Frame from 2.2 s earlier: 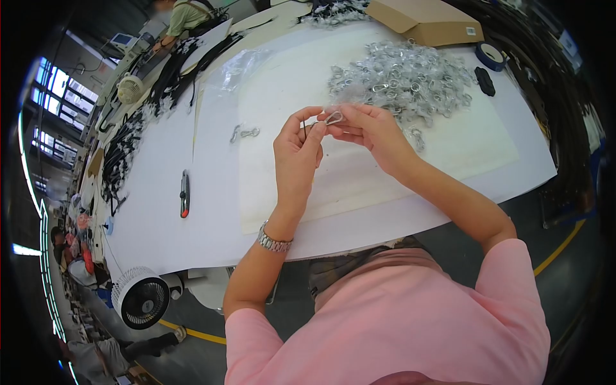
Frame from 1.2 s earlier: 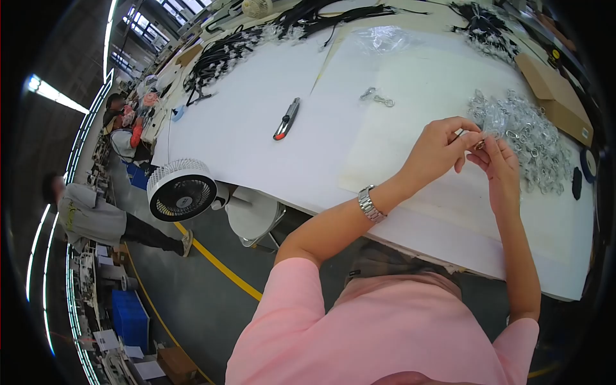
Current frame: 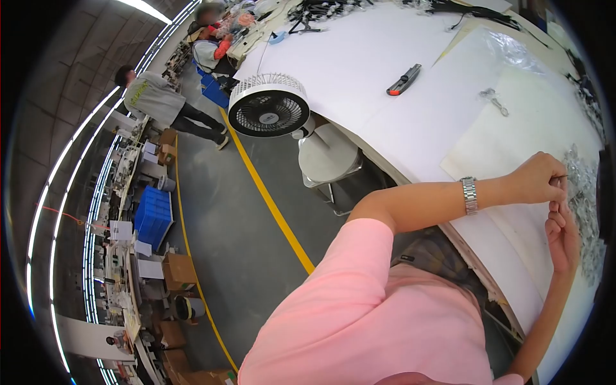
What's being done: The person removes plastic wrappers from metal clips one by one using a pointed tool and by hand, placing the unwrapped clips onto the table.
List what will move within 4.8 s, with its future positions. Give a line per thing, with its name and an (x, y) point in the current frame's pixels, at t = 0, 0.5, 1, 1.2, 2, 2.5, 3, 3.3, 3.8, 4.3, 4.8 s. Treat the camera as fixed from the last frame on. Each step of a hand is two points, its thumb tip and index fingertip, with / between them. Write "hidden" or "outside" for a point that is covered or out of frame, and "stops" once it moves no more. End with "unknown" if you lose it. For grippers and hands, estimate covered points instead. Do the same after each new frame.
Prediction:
pointed tool with yellow handle and cord: (558, 179) (559, 178) (556, 178) (555, 171) (555, 178) (559, 171) (536, 202) (527, 175) (533, 208) (531, 195) (534, 199)
silver metal swivel clip: (559, 204) (561, 207) (561, 199) (557, 201) (559, 190) (562, 200) (561, 201) (565, 196) stops
small clear plastic wrapper: hidden hidden hidden hidden hidden (564, 196) (561, 188) (560, 180) (562, 197) (564, 190) (565, 183)
left hand: (559, 194)/(554, 196) (558, 197)/(553, 195) (559, 195)/(552, 190) (560, 191)/(552, 187) (565, 197)/(560, 196) (567, 191)/(565, 191) (565, 186)/(564, 188) (555, 159)/(556, 161) (561, 203)/(567, 204) (565, 197)/(566, 196) (566, 191)/(559, 193)
right hand: (565, 204)/(558, 197) (566, 204)/(559, 196) (564, 201)/(559, 191) (563, 199)/(558, 191) (562, 200)/(557, 189) (569, 204)/(561, 199) (567, 204)/(561, 205) (569, 205)/(566, 205) stops

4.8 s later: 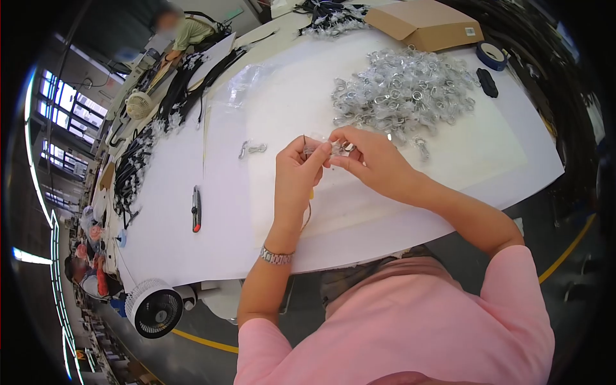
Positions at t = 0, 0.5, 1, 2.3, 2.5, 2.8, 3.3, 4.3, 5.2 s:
pointed tool with yellow handle and cord: (311, 193) (321, 196) (293, 183) (329, 204) (310, 198) (304, 194) (310, 181) (322, 154) (315, 178)
silver metal swivel clip: (337, 148) (332, 148) (319, 147) (337, 152) (330, 149) (346, 126) hidden hidden hidden
silver metal swivel clip: (257, 148) (257, 148) hidden hidden hidden hidden (256, 147) (339, 151) (338, 153)
small clear plastic wrapper: (321, 143) (324, 144) (311, 143) (335, 150) (328, 147) (344, 125) hidden hidden hidden
small clear plastic wrapper: (257, 148) (257, 148) hidden hidden hidden hidden (256, 147) (339, 151) (334, 153)
left hand: (328, 145)/(328, 153) (328, 146)/(328, 157) (285, 135)/(293, 135) (341, 158)/(345, 154) (328, 149)/(335, 146) (314, 144)/(323, 144) (248, 155)/(245, 144) (342, 152)/(337, 151) (324, 143)/(323, 151)
right hand: (338, 154)/(342, 148) (347, 165)/(346, 161) (339, 155)/(344, 163) (341, 153)/(344, 163) (340, 155)/(342, 169) (355, 128)/(356, 138) (338, 170)/(335, 174) (347, 143)/(347, 153) (346, 141)/(343, 149)

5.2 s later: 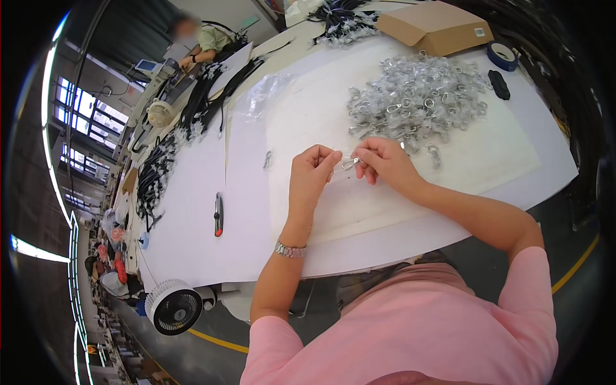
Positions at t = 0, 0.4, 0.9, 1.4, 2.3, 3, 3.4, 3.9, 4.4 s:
pointed tool with yellow handle and cord: (330, 187) (327, 198) (337, 204) (330, 202) (329, 200) (327, 200) (325, 196) stops
silver metal swivel clip: (352, 162) (353, 162) (361, 156) (346, 148) (347, 150) (348, 151) (337, 151) (336, 149) (333, 144)
small clear plastic wrapper: (348, 162) (353, 160) (362, 153) (340, 140) (343, 141) (352, 140) stops
left hand: (338, 153)/(337, 160) (346, 156)/(348, 162) (353, 158)/(359, 164) (344, 156)/(351, 157) (346, 156)/(352, 155) (344, 153)/(349, 157) (334, 149)/(340, 149) (333, 149)/(338, 148) (330, 146)/(337, 144)
right hand: (359, 151)/(357, 158) (359, 147)/(360, 154) (362, 141)/(368, 151) (345, 132)/(347, 140) (349, 134)/(342, 142) (361, 126)/(353, 134) (362, 121)/(353, 132) (361, 121)/(352, 134) (357, 128)/(348, 134)

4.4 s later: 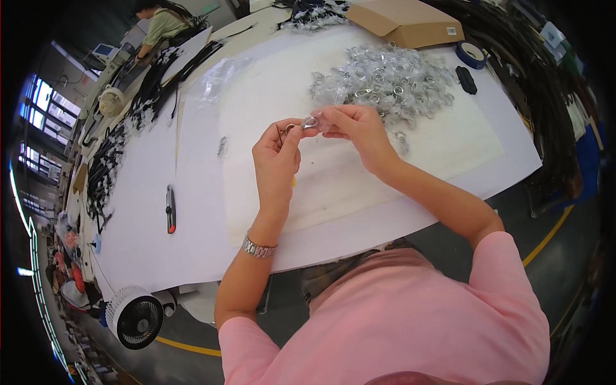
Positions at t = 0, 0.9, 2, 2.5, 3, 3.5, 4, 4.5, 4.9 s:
pointed tool with yellow handle and cord: (294, 180) (288, 138) (289, 141) (302, 180) (297, 183) (303, 183) (287, 176) (274, 196) hidden
silver metal swivel clip: (302, 125) (317, 123) (320, 126) (320, 123) (314, 135) (316, 140) (312, 146) (313, 144) (309, 139)
small clear plastic wrapper: (321, 120) (318, 118) (328, 117) (317, 124) (309, 125) (304, 133) (299, 141) (309, 145) (306, 139)
left hand: (299, 127)/(305, 126) (308, 129)/(316, 138) (311, 134)/(316, 150) (313, 131)/(321, 146) (304, 133)/(313, 134) (312, 135)/(311, 138) (280, 137)/(280, 137) (300, 146)/(313, 132) (305, 145)/(315, 133)
right hand: (329, 109)/(317, 115) (332, 106)/(315, 110) (337, 100)/(325, 108) (325, 116)/(314, 128) (318, 128)/(315, 146) (317, 145)/(320, 159) (319, 147)/(315, 160) (321, 143)/(321, 153) (316, 142)/(317, 155)

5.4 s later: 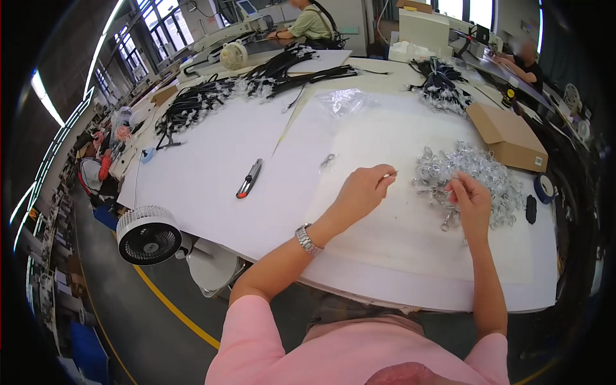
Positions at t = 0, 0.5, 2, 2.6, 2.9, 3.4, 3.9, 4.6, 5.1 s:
pointed tool with yellow handle and cord: hidden hidden (377, 219) (376, 209) (378, 208) (384, 222) (386, 224) (388, 228) (381, 217)
silver metal swivel clip: (327, 161) (334, 159) (406, 196) (418, 185) (411, 182) (415, 191) (413, 194) (417, 194) (399, 180)
small clear plastic wrapper: (329, 158) (335, 158) (408, 194) (420, 179) (413, 174) (416, 187) (415, 191) (422, 183) (421, 186)
left hand: (388, 179)/(390, 175) (329, 162)/(329, 159) (408, 190)/(405, 198) (415, 179)/(409, 189) (406, 175)/(404, 185) (412, 188)/(412, 196) (419, 197)/(418, 204) (419, 198)/(420, 203) (407, 181)/(409, 186)
right hand: (452, 187)/(449, 178) (408, 236)/(402, 228) (418, 191)/(417, 196) (430, 182)/(428, 189) (425, 175)/(421, 181) (427, 183)/(425, 186) (427, 186)/(429, 191) (436, 176)/(424, 179) (437, 181)/(424, 182)

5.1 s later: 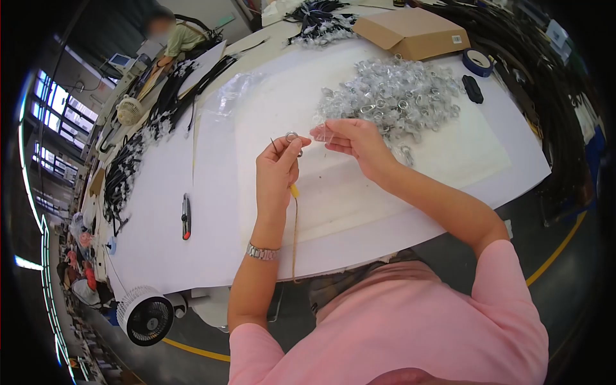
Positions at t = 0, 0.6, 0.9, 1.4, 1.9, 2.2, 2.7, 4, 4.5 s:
pointed tool with yellow handle and cord: (294, 190) (298, 191) (292, 162) (302, 195) (283, 194) (282, 160) (279, 191) (175, 240) (175, 240)
silver metal swivel clip: (295, 142) (309, 140) (321, 138) (315, 136) (317, 157) (315, 153) (311, 154) (364, 94) hidden
small clear plastic wrapper: (322, 134) (321, 131) (321, 134) (306, 141) (301, 149) (309, 153) (304, 151) (359, 94) hidden
left hand: (299, 140)/(305, 143) (301, 141)/(306, 141) (312, 143)/(312, 149) (308, 141)/(313, 149) (308, 148)/(309, 152) (307, 145)/(309, 149) (297, 158)/(310, 154) (152, 132)/(148, 126) (164, 180)/(162, 176)
right hand: (332, 121)/(320, 129) (330, 119)/(320, 126) (330, 122)/(317, 126) (317, 135)/(306, 141) (318, 153)/(316, 165) (318, 159)/(322, 159) (317, 157)/(323, 171) (363, 102)/(360, 90) (343, 178)/(332, 177)

